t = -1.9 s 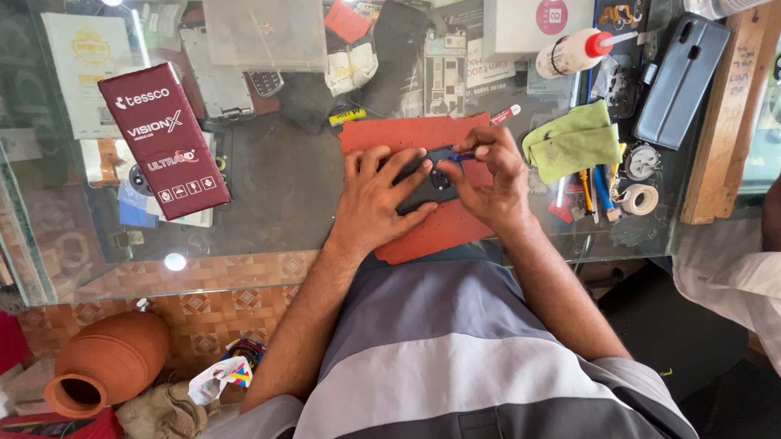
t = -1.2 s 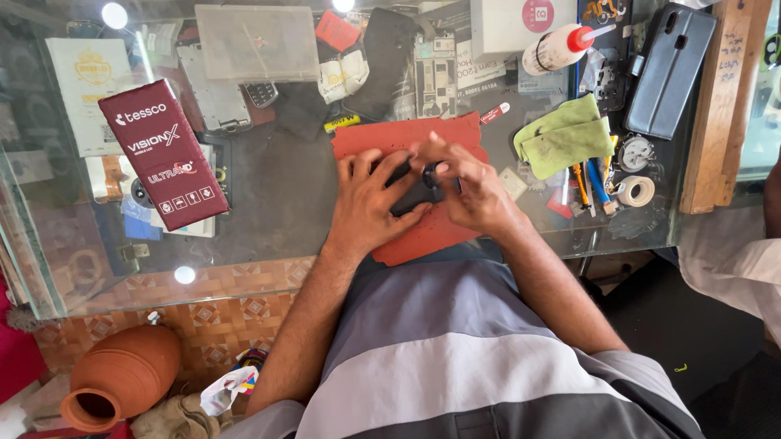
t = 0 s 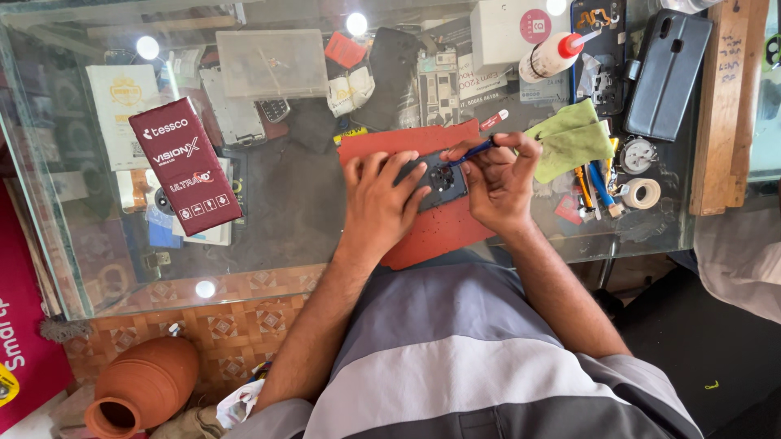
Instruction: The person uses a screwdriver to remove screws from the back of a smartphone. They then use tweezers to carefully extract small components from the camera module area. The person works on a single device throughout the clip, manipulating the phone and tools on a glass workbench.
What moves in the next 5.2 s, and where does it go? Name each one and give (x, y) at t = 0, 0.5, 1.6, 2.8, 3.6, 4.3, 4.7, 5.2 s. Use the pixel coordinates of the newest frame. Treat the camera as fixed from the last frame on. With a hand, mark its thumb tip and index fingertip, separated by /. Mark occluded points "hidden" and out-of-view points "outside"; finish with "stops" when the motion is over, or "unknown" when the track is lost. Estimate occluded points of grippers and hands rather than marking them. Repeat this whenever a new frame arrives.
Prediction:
blue precision screwdriver: (473, 150) (480, 148) (498, 154) (472, 172) (450, 186) (450, 192) (453, 202) (444, 241)
left hand: (428, 189)/(423, 166) (425, 190)/(421, 167) (367, 157)/(366, 143) (440, 204)/(425, 168) (437, 203)/(423, 168) (438, 202)/(425, 168) (438, 204)/(426, 169) (424, 195)/(433, 174)
right hand: (466, 162)/(495, 141) (468, 163)/(503, 134) (489, 167)/(526, 142) (464, 183)/(495, 168) (448, 194)/(461, 192) (457, 199)/(460, 196) (460, 207)/(457, 188) (468, 237)/(446, 222)

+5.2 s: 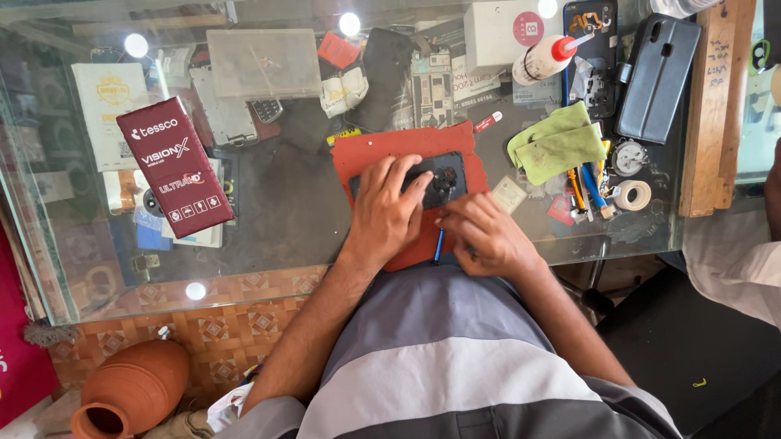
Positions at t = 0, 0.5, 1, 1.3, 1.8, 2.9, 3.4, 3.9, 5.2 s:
dark phone back cover: (409, 185) (405, 185) (404, 185) (411, 185) (409, 185) (395, 201) (419, 219) stops
blue precision screwdriver: (439, 241) (439, 249) (465, 230) (522, 203) (505, 183) (498, 180) (511, 179) (510, 179) (515, 193)
left hand: (419, 195)/(428, 174) (439, 198)/(438, 194) (448, 196)/(444, 195) (441, 177)/(439, 173) (445, 193)/(449, 185) (414, 213)/(425, 183) (418, 211)/(427, 189) (425, 190)/(423, 188) (431, 242)/(424, 193)
right hand: (463, 237)/(441, 222) (454, 250)/(438, 236) (493, 228)/(474, 214) (513, 192)/(516, 185) (495, 194)/(537, 166) (488, 190)/(528, 160) (512, 191)/(526, 157) (512, 191)/(525, 159) (504, 201)/(554, 175)

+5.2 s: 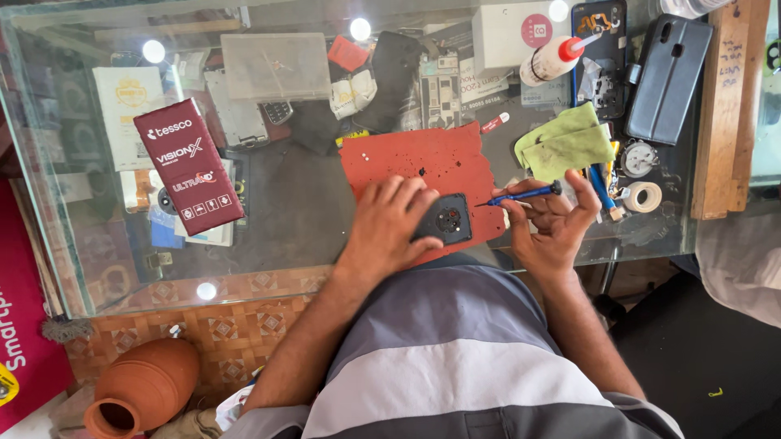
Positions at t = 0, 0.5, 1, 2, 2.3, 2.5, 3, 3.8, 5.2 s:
dark phone back cover: (421, 222) (421, 215) (423, 193) (423, 191) (423, 192) (420, 192) (418, 192) (410, 203) (434, 206)
blue precision screwdriver: (522, 195) (501, 211) (492, 193) (465, 193) (468, 197) (476, 187) (469, 195) (533, 151) (530, 154)
left hand: (437, 243)/(431, 194) (447, 244)/(443, 192) (453, 221)/(441, 185) (449, 215)/(441, 182) (451, 214)/(440, 184) (450, 216)/(439, 184) (448, 216)/(439, 185) (451, 203)/(451, 201) (445, 210)/(430, 190)
right hand: (511, 203)/(562, 177) (490, 219)/(529, 207) (481, 199)/(517, 194) (454, 208)/(478, 202) (476, 203)/(479, 207) (466, 190)/(494, 178) (469, 206)/(488, 198) (533, 164)/(550, 126) (455, 209)/(469, 180)

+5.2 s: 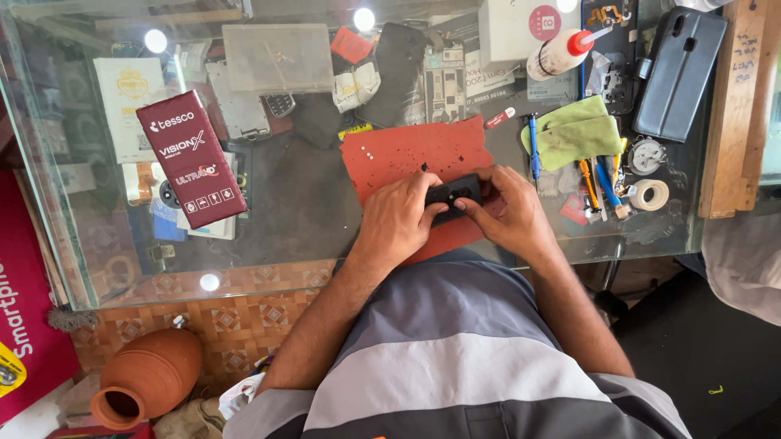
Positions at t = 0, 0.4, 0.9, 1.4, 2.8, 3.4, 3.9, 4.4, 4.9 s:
dark phone back cover: (437, 201) (441, 203) (444, 202) (430, 198) (462, 210) (473, 202) stops
left hand: (448, 205)/(433, 185) (449, 203)/(435, 188) (446, 202)/(438, 192) (445, 217)/(437, 231) (454, 197)/(440, 153) (463, 219)/(460, 188) (459, 231)/(458, 193) (466, 222)/(458, 190) (468, 221)/(461, 192)
right hand: (458, 204)/(473, 174) (459, 203)/(462, 198) (459, 200)/(463, 198) (492, 204)/(496, 170) (483, 225)/(484, 214) (484, 223)/(484, 219) (477, 227)/(481, 219) (479, 223)/(483, 215) (475, 225)/(482, 222)

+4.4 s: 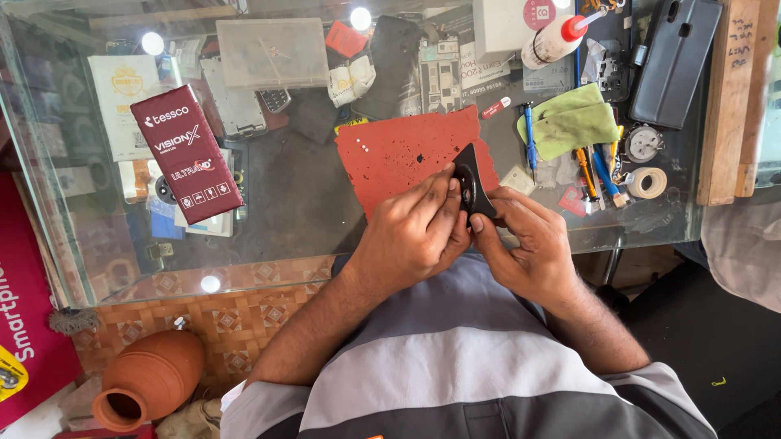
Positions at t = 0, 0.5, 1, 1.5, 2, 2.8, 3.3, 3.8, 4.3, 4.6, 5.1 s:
dark phone back cover: (469, 191) (471, 189) (475, 184) (472, 189) (486, 186) (485, 182) (473, 220) (469, 247) (415, 199) (406, 204) (404, 206)
blue precision screwdriver: (530, 138) (530, 138) (530, 138) (530, 138) (530, 138) (530, 138) (530, 138) (530, 138) (530, 138) (530, 138) (515, 156)
left hand: (463, 214)/(454, 182) (464, 213)/(456, 184) (465, 203)/(459, 181) (470, 216)/(466, 165) (475, 211)/(482, 169) (474, 196)/(474, 169) (457, 205)/(445, 150) (447, 207)/(464, 197) (394, 172)/(400, 157) (392, 187)/(391, 172) (392, 180)/(389, 183)
right hand: (476, 215)/(480, 206) (472, 217)/(478, 214) (475, 209)/(483, 209) (472, 218)/(476, 209) (480, 209)/(492, 211) (480, 198)/(492, 206) (521, 198)/(508, 201) (522, 213)/(503, 212) (590, 169)/(551, 165) (570, 161)/(576, 157) (519, 166)/(530, 159)

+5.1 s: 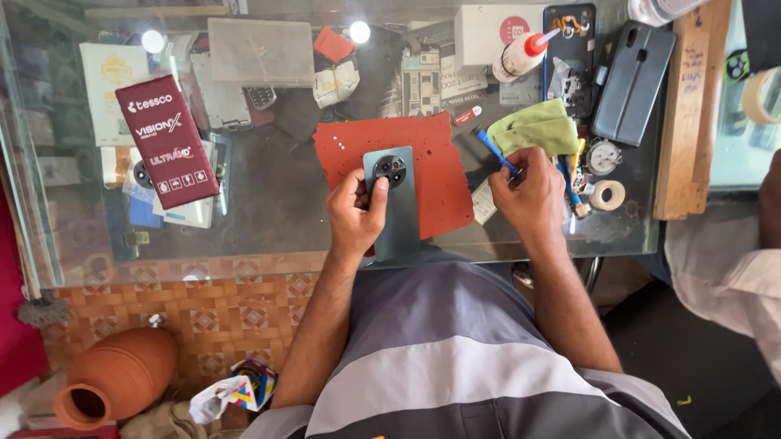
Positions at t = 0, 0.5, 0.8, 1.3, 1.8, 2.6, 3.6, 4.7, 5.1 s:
dark phone back cover: (394, 205) (405, 200) (419, 207) (422, 210) (420, 209) (428, 203) (423, 218) (442, 245) (443, 253)
blue precision screwdriver: (499, 155) (499, 139) (504, 164) (486, 164) (477, 170) (499, 165) (510, 160) (533, 172) (534, 172)
left hand: (383, 179)/(380, 182) (387, 182)/(382, 156) (413, 188)/(401, 147) (415, 191)/(403, 151) (412, 193)/(399, 151) (408, 181)/(395, 139) (385, 180)/(418, 180) (426, 231)/(441, 193) (430, 242)/(442, 200)
right hand: (505, 167)/(516, 160) (508, 162)/(494, 145) (484, 172)/(495, 157) (470, 175)/(477, 165) (470, 178)/(475, 171) (491, 163)/(487, 163) (482, 181)/(481, 177) (505, 185)/(500, 182) (506, 189)/(501, 185)

